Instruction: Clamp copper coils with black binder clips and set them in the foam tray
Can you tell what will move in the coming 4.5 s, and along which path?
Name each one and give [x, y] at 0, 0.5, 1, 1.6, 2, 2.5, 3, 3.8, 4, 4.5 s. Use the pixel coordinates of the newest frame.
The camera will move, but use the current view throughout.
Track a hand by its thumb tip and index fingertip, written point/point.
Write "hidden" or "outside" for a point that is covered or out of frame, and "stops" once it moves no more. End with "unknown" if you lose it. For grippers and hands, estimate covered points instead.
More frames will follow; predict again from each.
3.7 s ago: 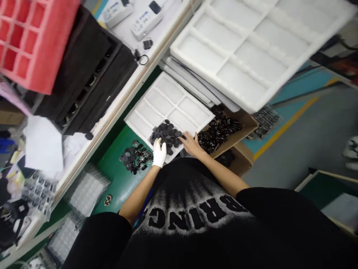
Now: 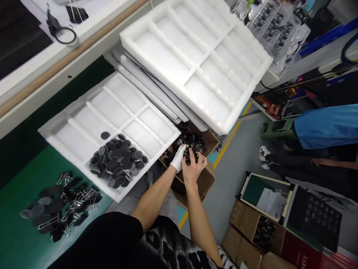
handful of black binder clips: [191, 152] [192, 157] [105, 164] [60, 199] [62, 198] [50, 209] [61, 200] stops
left hand: [186, 146]/[188, 146] [184, 147]/[187, 147] [77, 168]/[88, 162] [25, 214]/[33, 207] [36, 207]/[38, 201] [28, 177]/[22, 171] [27, 164]/[35, 162] [55, 161]/[51, 158] [44, 169]/[44, 166] [29, 188]/[27, 184]
right hand: [188, 156]/[189, 149] [186, 162]/[188, 153] [91, 186]/[78, 179] [53, 214]/[48, 207] [61, 209]/[46, 202] [71, 213]/[39, 213] [105, 212]/[95, 204] [174, 197]/[178, 192] [180, 205]/[184, 203] [180, 168]/[185, 161]

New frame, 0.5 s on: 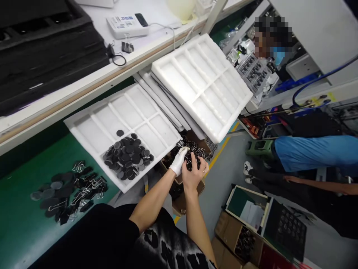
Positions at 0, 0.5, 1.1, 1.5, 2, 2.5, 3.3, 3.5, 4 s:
handful of black binder clips: [192, 158] [127, 153] [76, 182] [76, 183] [65, 191] [75, 184] stops
left hand: [186, 149]/[189, 149] [109, 153]/[116, 150] [54, 188]/[58, 184] [59, 185]/[60, 180] [55, 159]/[45, 153] [53, 147]/[57, 147] [72, 149]/[67, 147] [63, 155]/[61, 153] [52, 169]/[47, 166]
right hand: [188, 160]/[191, 153] [119, 168]/[115, 159] [73, 192]/[69, 186] [78, 191]/[66, 182] [86, 196]/[62, 190] [117, 197]/[109, 188] [172, 194]/[175, 190] [176, 203]/[179, 202] [178, 170]/[182, 165]

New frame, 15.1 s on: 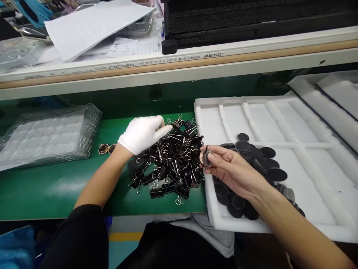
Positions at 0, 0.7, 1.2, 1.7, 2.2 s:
copper coil: [205, 158] [209, 178] [212, 188] [222, 158] [219, 159]
black disc: [208, 158] [209, 183] [214, 192] [223, 158] [221, 160]
black binder clip: hidden [200, 163] [199, 175] [200, 163] [208, 167]
left hand: [174, 131]/[166, 130] [199, 174]/[185, 168] [200, 191]/[174, 176] [190, 170]/[171, 168] [196, 175]/[178, 174]
right hand: [205, 154]/[200, 151] [205, 183]/[204, 179] [208, 194]/[204, 190] [226, 157]/[221, 150] [220, 160]/[216, 151]

